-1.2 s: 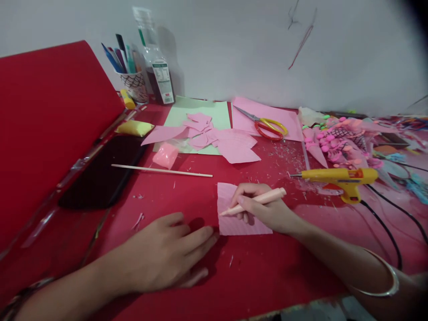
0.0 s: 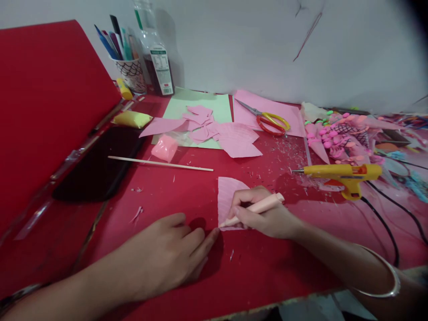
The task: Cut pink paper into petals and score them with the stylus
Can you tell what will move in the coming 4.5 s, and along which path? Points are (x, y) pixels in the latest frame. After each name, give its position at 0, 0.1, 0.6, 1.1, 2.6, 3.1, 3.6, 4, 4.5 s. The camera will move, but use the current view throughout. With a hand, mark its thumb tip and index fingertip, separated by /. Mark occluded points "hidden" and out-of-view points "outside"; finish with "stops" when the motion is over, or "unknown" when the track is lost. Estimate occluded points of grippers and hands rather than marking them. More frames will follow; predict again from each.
pale pink stylus: (253, 210) (252, 210) (253, 202) (257, 188) (252, 210) (256, 195) (259, 183) (260, 178) (254, 207)
right hand: (233, 212)/(240, 223) (232, 214)/(238, 225) (233, 206)/(238, 214) (236, 184)/(240, 193) (232, 216)/(238, 226) (237, 194)/(241, 205) (242, 179)/(244, 190) (243, 171)/(245, 180) (235, 210)/(243, 223)

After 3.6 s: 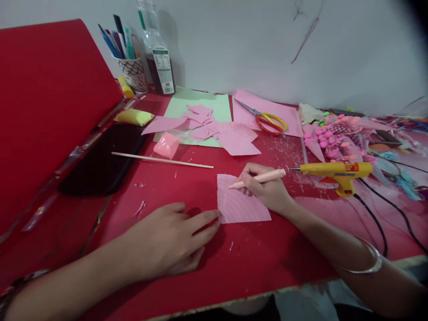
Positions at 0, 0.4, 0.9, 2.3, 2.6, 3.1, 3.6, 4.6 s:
pale pink stylus: (257, 179) (258, 174) (252, 201) (265, 180) (257, 196) (252, 205) (254, 197) (265, 179)
left hand: (202, 241)/(221, 225) (202, 242)/(220, 226) (202, 242)/(219, 229) (208, 249)/(226, 225) (210, 254)/(226, 231) (197, 272)/(219, 234) (198, 263)/(220, 236) (201, 252)/(220, 232)
right hand: (241, 175)/(243, 186) (242, 168)/(244, 176) (234, 204)/(242, 216) (248, 177)/(250, 188) (239, 197)/(243, 206) (234, 208)/(242, 218) (236, 198)/(243, 211) (248, 172)/(248, 182)

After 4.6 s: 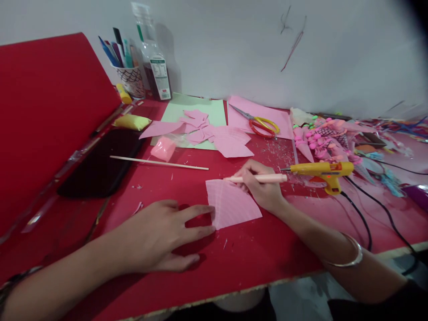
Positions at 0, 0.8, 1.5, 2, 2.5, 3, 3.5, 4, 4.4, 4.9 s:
pale pink stylus: (257, 179) (247, 193) (258, 171) (246, 197) (246, 197) (249, 189) (248, 192) (250, 180) (247, 171) (253, 182)
fan-shaped pink paper petal: (230, 202) (230, 202) (228, 196) (222, 190) (222, 189) (219, 184) (219, 186) (219, 187) (219, 187) (216, 183)
left hand: (197, 249)/(215, 231) (195, 249)/(215, 229) (199, 248)/(216, 223) (201, 250)/(212, 217) (199, 256)/(215, 217) (204, 262)/(219, 212) (205, 256)/(219, 215) (205, 257)/(220, 216) (205, 258)/(221, 215) (209, 248)/(216, 211)
right hand: (241, 172)/(241, 182) (232, 195)/(239, 206) (244, 166)/(244, 175) (230, 197)/(233, 208) (228, 199)/(235, 210) (235, 188)/(238, 198) (233, 192)/(237, 202) (236, 182)/(240, 191) (232, 166)/(234, 176) (236, 177)/(239, 188)

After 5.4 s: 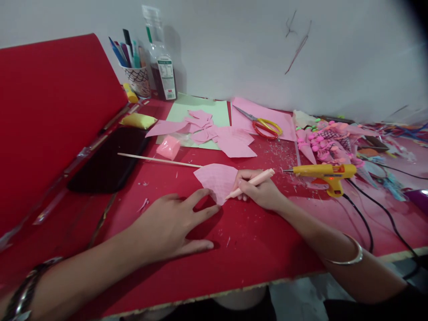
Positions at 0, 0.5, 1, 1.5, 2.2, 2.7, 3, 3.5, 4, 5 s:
pale pink stylus: (250, 184) (251, 171) (255, 168) (249, 184) (256, 169) (257, 164) (252, 181) (255, 175) (261, 165) (253, 184)
right hand: (237, 185)/(241, 193) (239, 167)/(239, 179) (241, 164)/(240, 175) (235, 185)/(237, 194) (243, 166)/(244, 177) (246, 157)/(244, 165) (237, 181)/(239, 193) (242, 174)/(243, 185) (248, 160)/(247, 170) (239, 185)/(241, 195)

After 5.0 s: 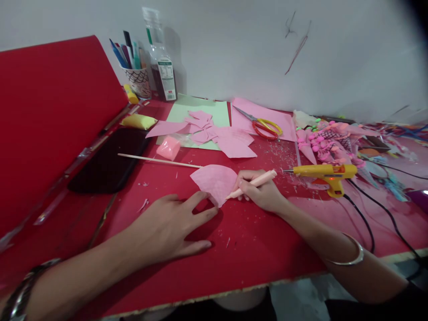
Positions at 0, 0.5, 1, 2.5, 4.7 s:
pale pink stylus: (252, 185) (258, 174) (277, 161) (199, 132) (278, 211)
fan-shaped pink paper petal: (167, 128) (167, 128) (167, 128) (167, 128) (287, 237)
right hand: (238, 185)/(240, 195) (244, 171)/(245, 183) (264, 153)/(259, 164) (200, 134)/(192, 128) (276, 209)/(272, 216)

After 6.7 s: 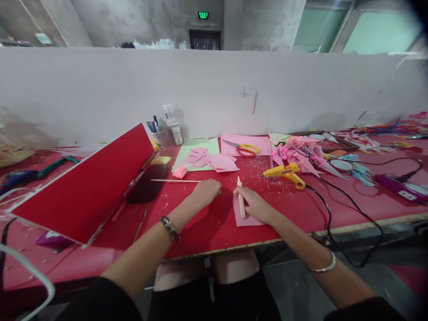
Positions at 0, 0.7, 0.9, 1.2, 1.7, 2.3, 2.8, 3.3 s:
pale pink stylus: (241, 198) (241, 198) (241, 198) (241, 198) (242, 199) (239, 192) (218, 185) (230, 180)
fan-shaped pink paper petal: (247, 212) (247, 213) (247, 213) (247, 213) (247, 213) (247, 209) (225, 202) (224, 199)
left hand: (222, 195)/(220, 189) (223, 199)/(222, 194) (220, 197)/(221, 193) (219, 201)/(218, 201) (238, 167)/(237, 162) (211, 167)/(207, 174) (209, 218)/(218, 202) (209, 233)/(219, 206)
right hand: (247, 208)/(236, 199) (245, 207)/(236, 199) (246, 207)/(236, 199) (246, 208)/(235, 199) (248, 208)/(235, 199) (244, 200)/(235, 197) (216, 190)/(213, 186) (221, 181)/(220, 183)

